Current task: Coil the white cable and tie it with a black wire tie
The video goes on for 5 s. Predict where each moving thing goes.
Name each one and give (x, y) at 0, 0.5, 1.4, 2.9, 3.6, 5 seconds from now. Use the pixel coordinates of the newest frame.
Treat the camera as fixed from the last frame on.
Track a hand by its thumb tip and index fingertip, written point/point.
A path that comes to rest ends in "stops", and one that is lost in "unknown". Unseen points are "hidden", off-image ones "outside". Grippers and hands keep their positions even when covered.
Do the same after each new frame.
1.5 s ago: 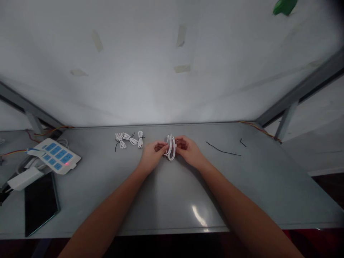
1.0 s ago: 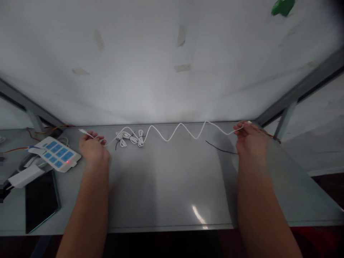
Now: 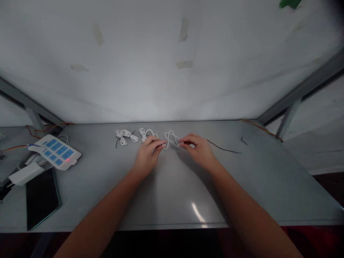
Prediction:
white cable: (167, 138) (164, 138) (171, 158) (171, 148) (173, 141) (171, 148)
left hand: (163, 144)/(167, 142) (164, 144)/(168, 143) (163, 152)/(162, 154) (169, 142)/(170, 140) (171, 143)/(172, 147) (176, 151)/(173, 140)
right hand: (180, 143)/(178, 142) (177, 145)/(176, 144) (173, 162)/(171, 149) (177, 138)/(174, 142) (173, 140)/(174, 144) (178, 137)/(176, 143)

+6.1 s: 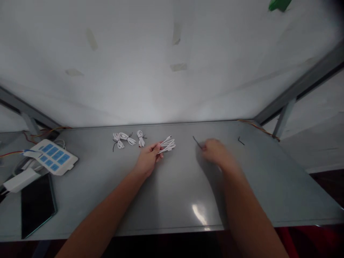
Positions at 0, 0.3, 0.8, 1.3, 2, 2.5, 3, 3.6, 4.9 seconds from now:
white cable: (167, 145) (170, 147) (164, 145) (161, 149) (164, 150) (164, 150) (162, 154) stops
long black wire tie: (201, 147) (164, 145) (156, 147) (160, 146) (164, 149) (164, 150) (161, 150) (161, 154) (163, 153)
left hand: (163, 144)/(164, 144) (168, 147)/(169, 148) (159, 143)/(162, 143) (162, 148)/(165, 147) (168, 150)/(164, 143) (169, 151)/(167, 144) (164, 150)/(165, 146) (166, 153)/(167, 150) (168, 150)/(166, 157)
right hand: (206, 152)/(204, 154) (174, 148)/(172, 149) (169, 155)/(165, 156) (166, 157)/(161, 158) (169, 147)/(168, 148) (168, 148)/(170, 148) (169, 150)/(162, 149) (168, 153)/(164, 155) (171, 155)/(167, 158)

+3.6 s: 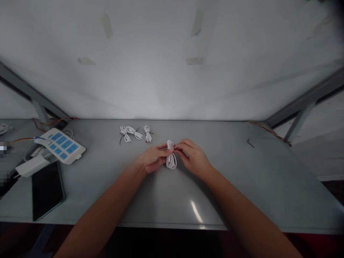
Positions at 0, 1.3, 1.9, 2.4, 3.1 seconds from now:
white cable: (171, 154) (173, 152) (176, 146) (175, 151) (175, 150)
left hand: (175, 150)/(175, 147) (177, 147)/(174, 154) (173, 148)/(180, 150) (178, 151)/(177, 145) (169, 155)/(185, 150)
right hand: (177, 150)/(173, 152) (180, 152)/(175, 155) (178, 147)/(179, 150) (178, 150)/(178, 153) (179, 149)/(180, 150)

